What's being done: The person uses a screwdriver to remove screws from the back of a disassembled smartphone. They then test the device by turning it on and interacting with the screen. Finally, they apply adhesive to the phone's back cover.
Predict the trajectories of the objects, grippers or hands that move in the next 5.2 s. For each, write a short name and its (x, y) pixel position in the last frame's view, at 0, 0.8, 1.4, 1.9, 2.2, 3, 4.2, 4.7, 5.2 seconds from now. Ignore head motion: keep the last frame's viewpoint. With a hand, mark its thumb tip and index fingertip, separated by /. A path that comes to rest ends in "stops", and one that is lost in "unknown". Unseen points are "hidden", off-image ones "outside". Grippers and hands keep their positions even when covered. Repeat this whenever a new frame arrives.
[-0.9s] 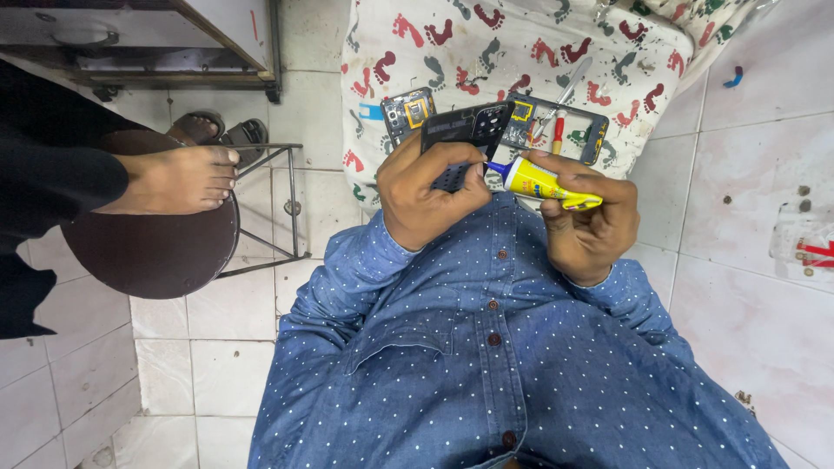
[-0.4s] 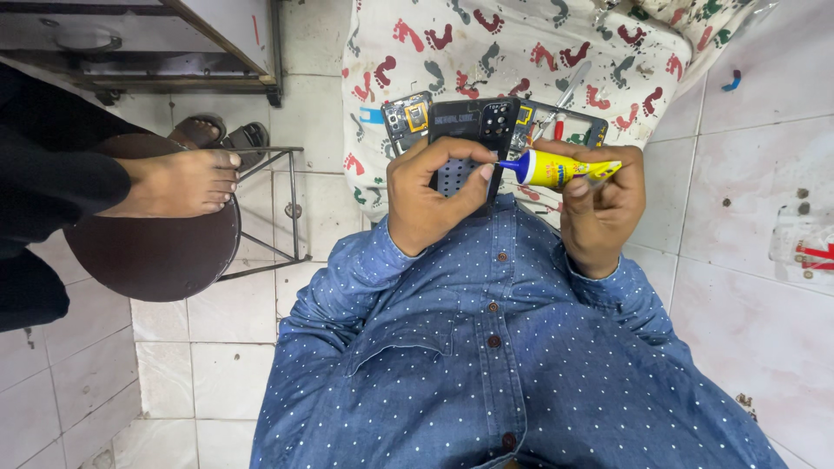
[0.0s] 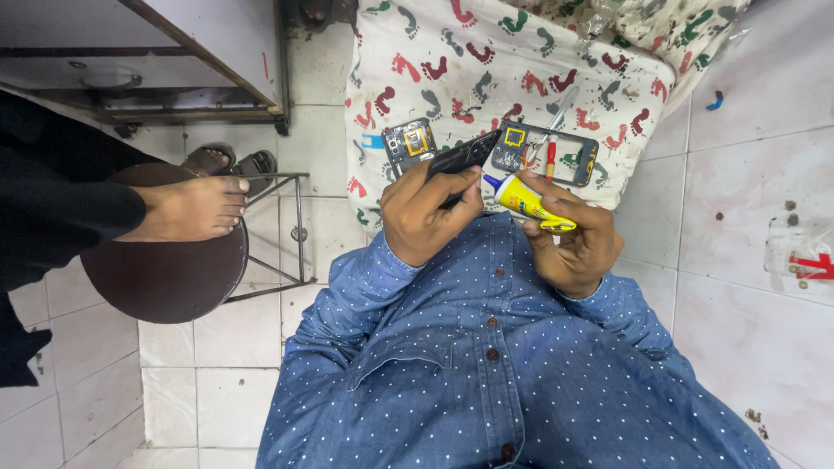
black phone back cover: (459, 159) (458, 159) (463, 185) (493, 200) (500, 209) (500, 207) (496, 155) (536, 143) (539, 138)
yellow glue tube with blue nozzle: (528, 203) (534, 197) (552, 189) (553, 186) (545, 189) (560, 181) (541, 196) stops
left hand: (475, 179)/(469, 171) (470, 191)/(468, 178) (465, 188)/(465, 181) (486, 206)/(488, 201) (496, 219)/(498, 211) (500, 226)/(502, 215) (540, 244)/(496, 139) (561, 202)/(549, 155) (551, 222)/(542, 157)
right hand: (526, 221)/(556, 200) (549, 208)/(562, 185) (583, 180)/(567, 166) (551, 196)/(570, 174) (536, 194)/(563, 181) (563, 188)/(580, 168) (548, 198)/(550, 177) (555, 200)/(537, 165) (560, 206)/(541, 179)

